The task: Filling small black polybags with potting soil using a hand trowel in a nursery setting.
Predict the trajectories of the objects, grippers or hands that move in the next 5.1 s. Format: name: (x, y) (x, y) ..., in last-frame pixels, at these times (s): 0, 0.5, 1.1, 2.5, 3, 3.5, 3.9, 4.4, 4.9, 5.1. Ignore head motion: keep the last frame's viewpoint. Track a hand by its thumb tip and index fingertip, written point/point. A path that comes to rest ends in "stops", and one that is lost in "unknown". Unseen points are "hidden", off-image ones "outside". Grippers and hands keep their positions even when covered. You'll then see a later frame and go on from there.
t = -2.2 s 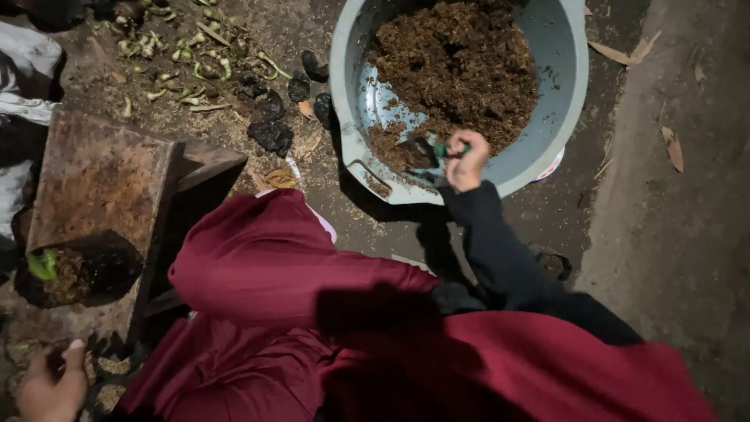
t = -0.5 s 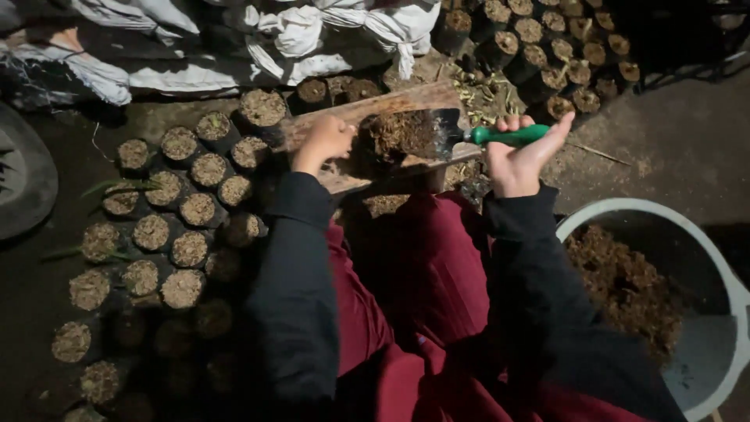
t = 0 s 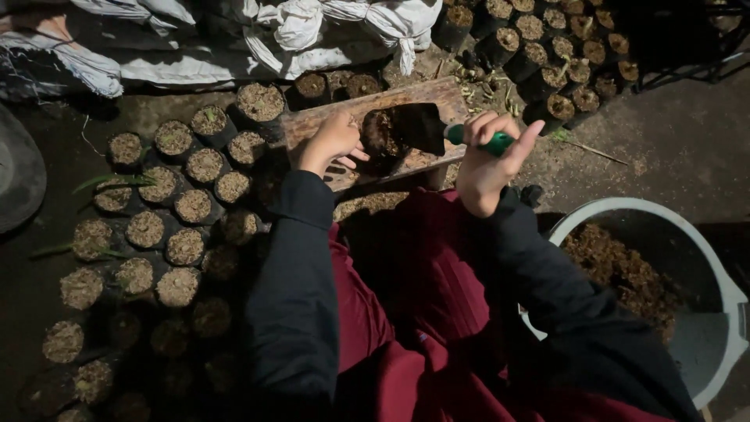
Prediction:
hand trowel with green handle: (450, 132) (454, 134) (635, 162) (580, 352) (591, 354) (574, 290) (555, 292) (574, 346) (581, 354) (610, 362)
left hand: (354, 127)/(354, 127) (341, 117)/(340, 115) (330, 125)/(329, 114) unknown
right hand: (548, 128)/(484, 143) (546, 134)/(481, 149) outside/(693, 225) (612, 355)/(594, 365) (665, 401)/(637, 395) (605, 290)/(582, 287) (584, 294)/(572, 297) (624, 391)/(616, 392) (590, 377)/(620, 397) outside/(654, 409)

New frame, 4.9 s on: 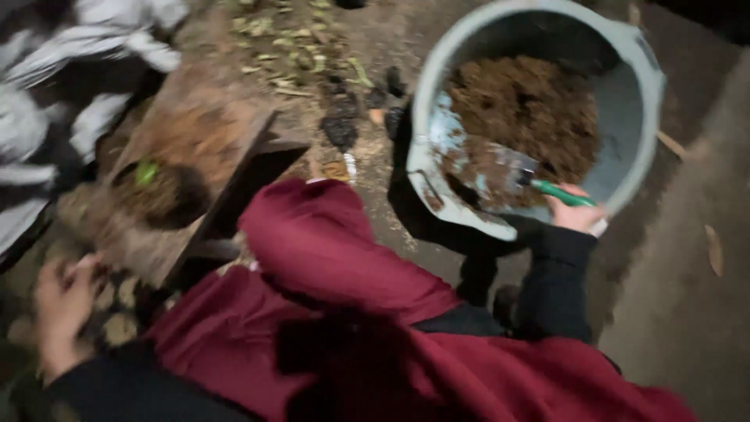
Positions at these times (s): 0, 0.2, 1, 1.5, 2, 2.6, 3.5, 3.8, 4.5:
hand trowel with green handle: (530, 181) (558, 167) (526, 147) (433, 87) (222, 115) (136, 149) (531, 186) (489, 167) (512, 201)
left hand: (87, 262)/(74, 261) (93, 230)/(73, 222) (156, 173)/(153, 177) (149, 198)/(144, 197) (164, 194)/(162, 189) (154, 194)/(153, 190) (117, 203)/(100, 208) (99, 202)/(89, 202) (113, 189)/(101, 185)
right hand: (549, 195)/(582, 191) (649, 212)/(616, 180) (613, 169)/(588, 157) (524, 75)/(505, 79) (283, 41)/(277, 74) (223, 119)/(218, 152) (584, 180)/(580, 184) (517, 159)/(501, 170) (567, 194)/(560, 210)

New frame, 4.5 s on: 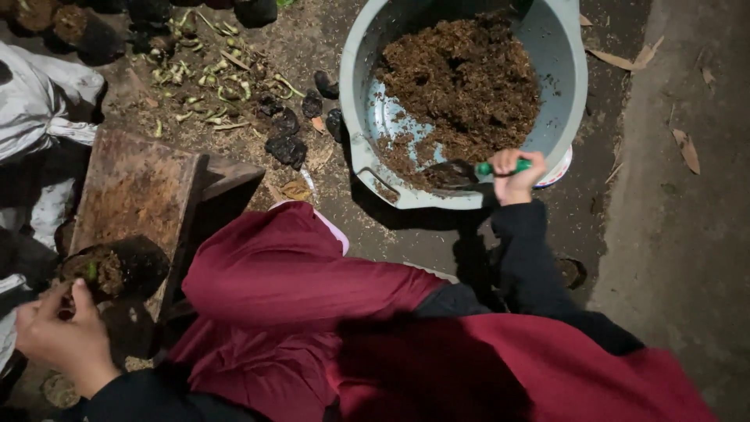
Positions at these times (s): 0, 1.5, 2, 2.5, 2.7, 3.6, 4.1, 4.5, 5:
hand trowel with green handle: (471, 171) (481, 136) (471, 145) (493, 162) (500, 159) (128, 158) outside outside outside
left hand: (74, 286)/(59, 287) (66, 302)/(57, 309) (70, 297)/(61, 306) (74, 292)/(69, 310) (78, 295)/(68, 302) (113, 296)/(107, 300) (78, 319)/(87, 318) (94, 300)/(96, 306) (94, 298)/(95, 304)
right hand: (522, 149)/(520, 168) (494, 98)/(490, 123) (515, 112)/(511, 133) (563, 135)/(549, 146) (590, 136)/(564, 143) (160, 51)/(154, 96) outside/(25, 249) outside outside/(8, 256)

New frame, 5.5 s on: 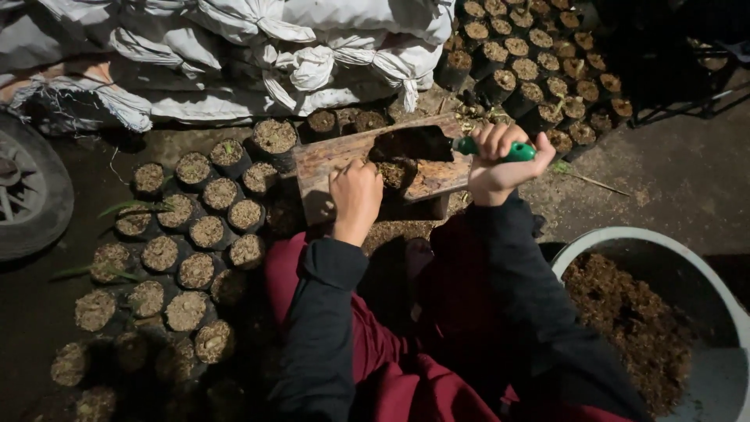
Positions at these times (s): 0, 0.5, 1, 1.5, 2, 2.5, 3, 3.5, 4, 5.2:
hand trowel with green handle: (451, 144) (450, 152) (469, 147) (459, 139) (466, 105) (459, 131) (445, 135) (432, 141) (435, 144) (428, 143)
left hand: (378, 177)/(372, 177) (375, 176)/(369, 178) (366, 172)/(360, 173) (368, 171)/(361, 171) (373, 162)/(369, 155) (367, 157)/(363, 147) (365, 156)/(358, 147) (365, 156)/(358, 145) (366, 154)/(360, 144) (351, 147)/(342, 140)
right hand: (546, 136)/(505, 158) (546, 139)/(504, 160) (567, 146)/(521, 163) (554, 127)/(511, 148) (549, 77)/(523, 111) (520, 104)/(507, 135) (492, 132)/(493, 126) (494, 149)/(465, 136) (479, 117)/(478, 138) (483, 125)/(460, 145)

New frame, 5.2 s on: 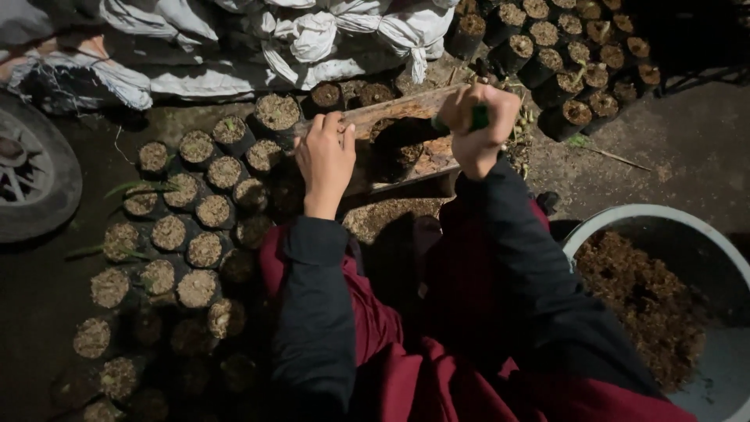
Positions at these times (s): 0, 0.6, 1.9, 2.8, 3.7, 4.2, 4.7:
hand trowel with green handle: (432, 127) (486, 101) (441, 134) (455, 132) (445, 133) stops
left hand: (350, 127)/(341, 120) (348, 133)/(338, 120) (365, 135)/(345, 131) (363, 136)/(341, 132) (366, 126)/(349, 140) (369, 125)/(355, 139) (366, 128)/(344, 142)
right hand: (494, 107)/(468, 127) (584, 91)/(550, 103) (488, 92)/(479, 128) (516, 90)/(512, 124) (485, 113)/(480, 129) (502, 86)/(495, 128) (494, 87)/(489, 126)

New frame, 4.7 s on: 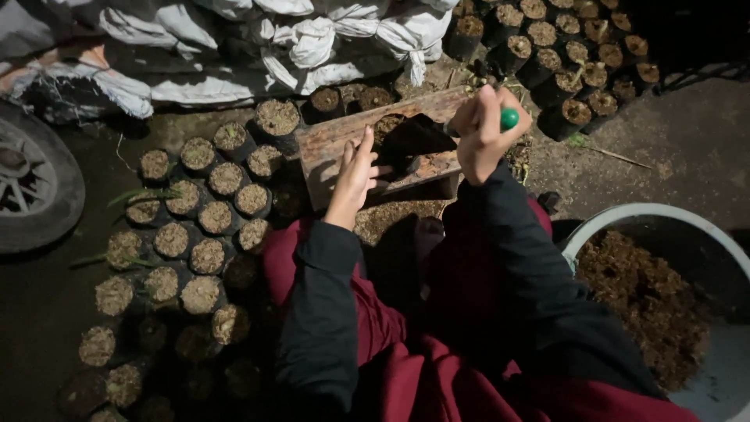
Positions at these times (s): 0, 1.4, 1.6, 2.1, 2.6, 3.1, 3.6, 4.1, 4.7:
hand trowel with green handle: (445, 131) (447, 145) (445, 141) (445, 148) (444, 144) (493, 145) (495, 126) (443, 151) (436, 156)
left hand: (366, 130)/(346, 145) (368, 130)/(367, 142) (369, 129)/(365, 142) (370, 128)/(364, 140) (371, 128)/(365, 140) (367, 120)/(349, 133) (377, 137)/(357, 152) (380, 132)/(370, 143) (384, 135)/(379, 144)
right hand: (489, 86)/(485, 124) (495, 156)/(489, 118) (487, 109)/(489, 142) (486, 108)/(483, 144) (482, 110)/(481, 149) (543, 85)/(528, 122) (569, 106)/(558, 114) (501, 115)/(471, 145) (471, 142)/(460, 152)

